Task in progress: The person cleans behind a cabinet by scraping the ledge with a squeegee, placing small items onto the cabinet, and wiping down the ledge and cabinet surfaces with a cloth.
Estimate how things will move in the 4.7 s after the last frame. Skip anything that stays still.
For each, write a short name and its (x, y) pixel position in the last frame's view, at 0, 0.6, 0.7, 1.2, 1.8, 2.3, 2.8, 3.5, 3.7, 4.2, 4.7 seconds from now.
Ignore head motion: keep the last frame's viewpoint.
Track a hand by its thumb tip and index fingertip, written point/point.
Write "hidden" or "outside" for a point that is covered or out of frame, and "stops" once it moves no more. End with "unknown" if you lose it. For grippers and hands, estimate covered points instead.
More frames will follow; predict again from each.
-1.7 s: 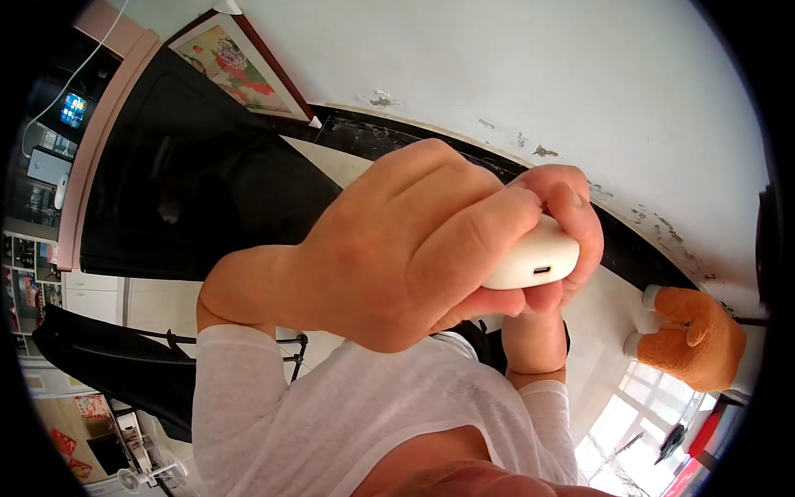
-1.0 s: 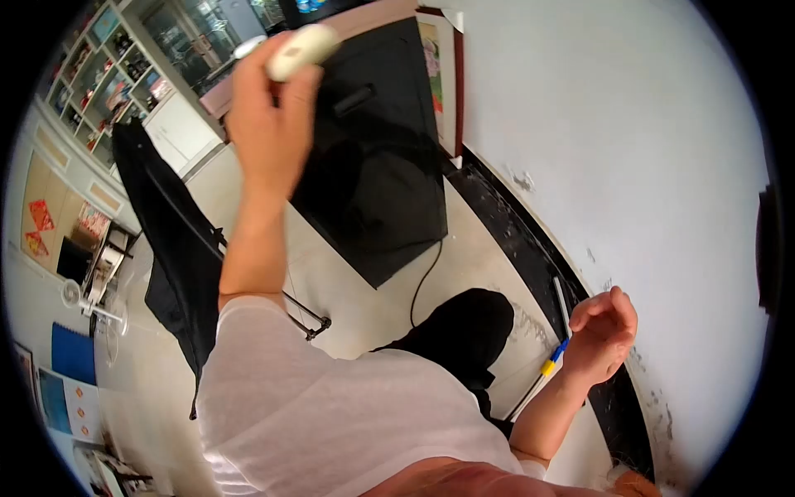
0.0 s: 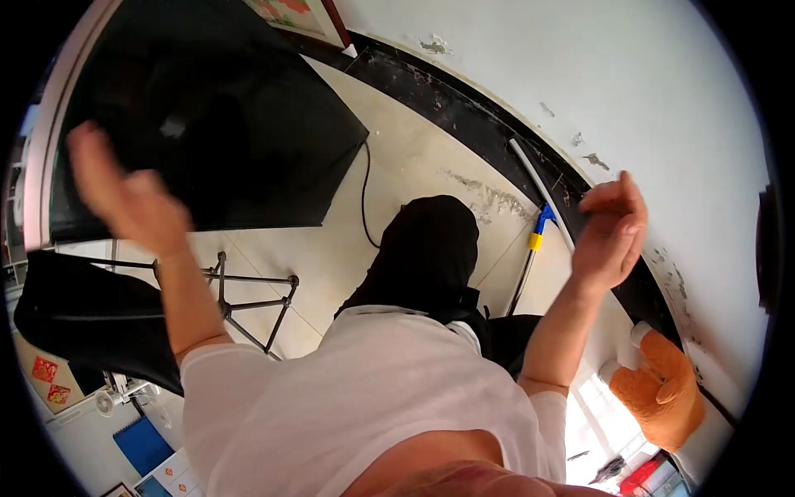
left hand: (183, 152)/(134, 114) (396, 72)/(375, 63) (391, 66)/(371, 58) (387, 53)/(370, 45) (401, 62)/(385, 51) (466, 124)/(459, 104) (453, 127)/(443, 107) (470, 170)/(463, 146) (460, 133)/(465, 131) (553, 84)/(566, 90) (557, 222)/(564, 211)
right hand: (643, 224)/(630, 176) (676, 90)/(687, 69) (679, 95)/(703, 82) (692, 91)/(721, 86) (691, 98)/(729, 98) (677, 84)/(713, 74) (682, 86)/(699, 102) (667, 89)/(678, 73) (604, 71)/(621, 46) (580, 192)/(567, 188) (572, 366)/(581, 360)

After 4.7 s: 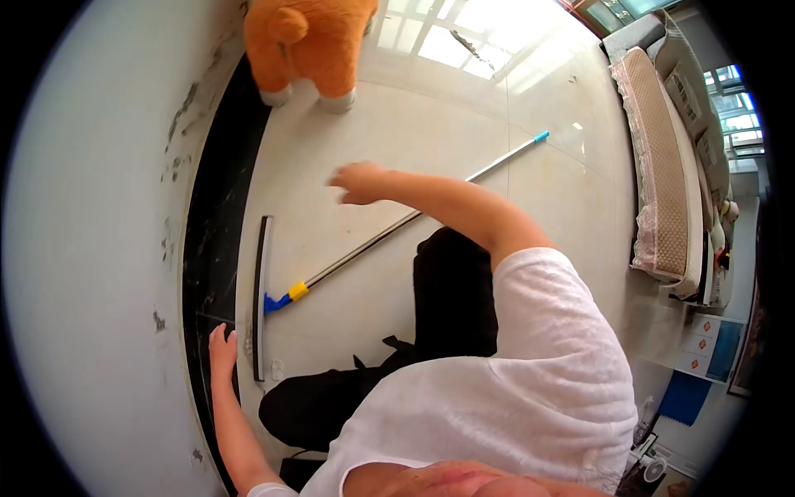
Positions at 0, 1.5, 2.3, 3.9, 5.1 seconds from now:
blue cloth: outside outside outside (435, 34) (235, 418)
left hand: (231, 333)/(221, 324) (400, 50)/(389, 40) (411, 34)/(402, 21) outside (236, 449)/(225, 447)
right hand: (341, 202)/(331, 187) (449, 85)/(465, 71) outside outside (170, 343)/(136, 340)

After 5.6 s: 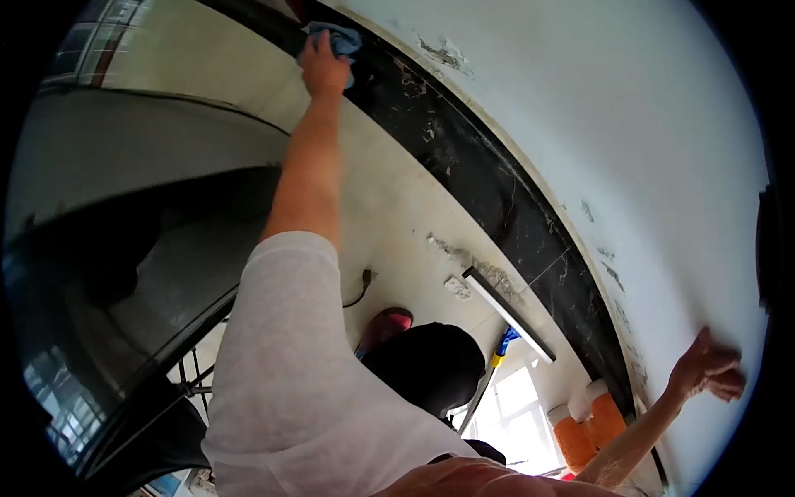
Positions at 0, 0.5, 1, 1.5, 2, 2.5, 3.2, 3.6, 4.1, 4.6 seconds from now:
blue cloth: (333, 45) (336, 47) (413, 118) (448, 150) (432, 118) (529, 224) (304, 81) (392, 114) (428, 183) (428, 183)
left hand: (341, 56)/(324, 34) (360, 47)/(337, 28) (444, 129)/(435, 99) (434, 134)/(424, 113) (467, 139)/(452, 112) (515, 237)/(522, 222) (319, 74)/(295, 73) (401, 143)/(393, 122) (363, 164)/(356, 139) (320, 177)/(314, 168)
right hand: (706, 330)/(731, 347) (695, 349)/(729, 369) (703, 318)/(736, 343) (697, 330)/(737, 328) (703, 318)/(735, 327) (696, 314)/(743, 343) (706, 341)/(713, 340) (702, 329)/(722, 336) (700, 314)/(733, 342) (700, 314)/(731, 331)

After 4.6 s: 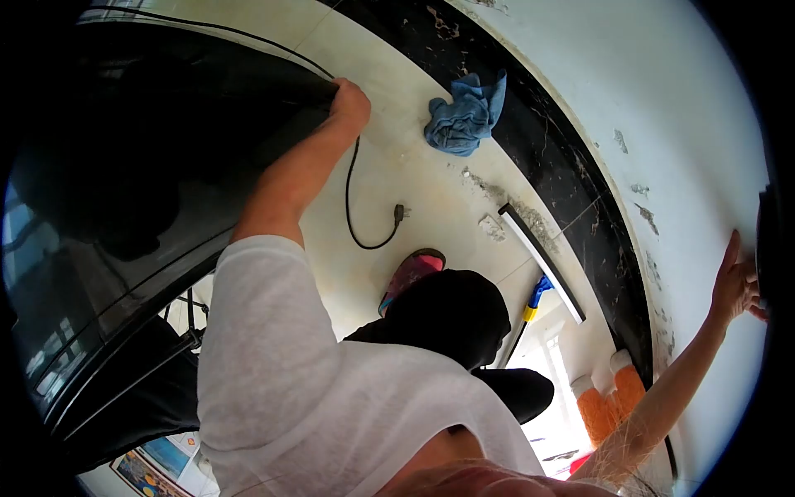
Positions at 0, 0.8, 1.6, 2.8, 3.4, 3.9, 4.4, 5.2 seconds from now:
blue cloth: (465, 116) (465, 116) (467, 106) (439, 119) (441, 48) (489, 113) (505, 151) (468, 178)
glossy black cabinet with pink top: (149, 174) (139, 185) (166, 188) stops
left hand: (357, 105)/(350, 97) (353, 116)/(350, 105) (484, 141)/(486, 110) (442, 133)/(445, 113) (469, 55)/(460, 47) (487, 107)/(483, 89) (510, 139)/(509, 118) (226, 271)/(194, 238)

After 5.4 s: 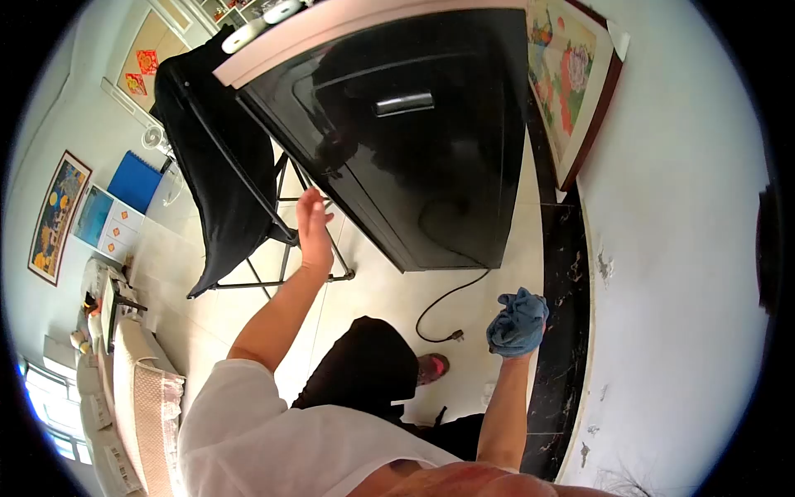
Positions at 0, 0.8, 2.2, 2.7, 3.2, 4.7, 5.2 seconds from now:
blue cloth: (517, 323) (453, 296) (446, 258) (467, 258) (489, 257) (505, 299) (562, 292)
glossy black cabinet with pink top: (404, 137) (378, 144) (414, 155) (428, 149) (433, 155) (455, 187) (455, 187)
left hand: (320, 205)/(318, 191) (383, 233)/(398, 242) (397, 218)/(406, 225) (400, 208)/(410, 213) (396, 203)/(408, 210) (371, 241)/(383, 250) (372, 247)/(383, 255)
right hand: (534, 301)/(528, 297) (471, 285)/(472, 280) (459, 250)/(471, 253) unknown

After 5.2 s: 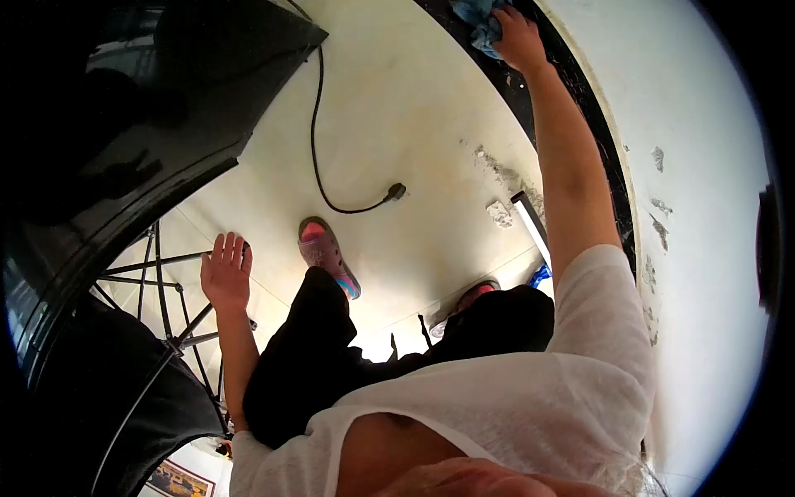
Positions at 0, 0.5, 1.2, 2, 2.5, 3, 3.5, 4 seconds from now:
blue cloth: (483, 20) (477, 59) (602, 230) (495, 187) (430, 378) (354, 395) (311, 389) (304, 367)
long-handled squeegee: (540, 276) (540, 276) (540, 276) (540, 276) (546, 288) (584, 146) (518, 115) (490, 123)
left hand: (203, 256)/(222, 235) (216, 230)/(237, 211) (266, 196)/(280, 183) (494, 180)/(515, 155) (385, 423)/(468, 341) (275, 434)/(365, 373) (226, 424)/(302, 363) (210, 402)/(294, 328)
right hand: (496, 41)/(492, 15) (502, 77)/(489, 54) (598, 244)/(612, 229) (525, 308)/(540, 303) (512, 336)/(516, 333) (554, 265)/(587, 241) (532, 219)/(546, 181) (523, 227)/(534, 189)

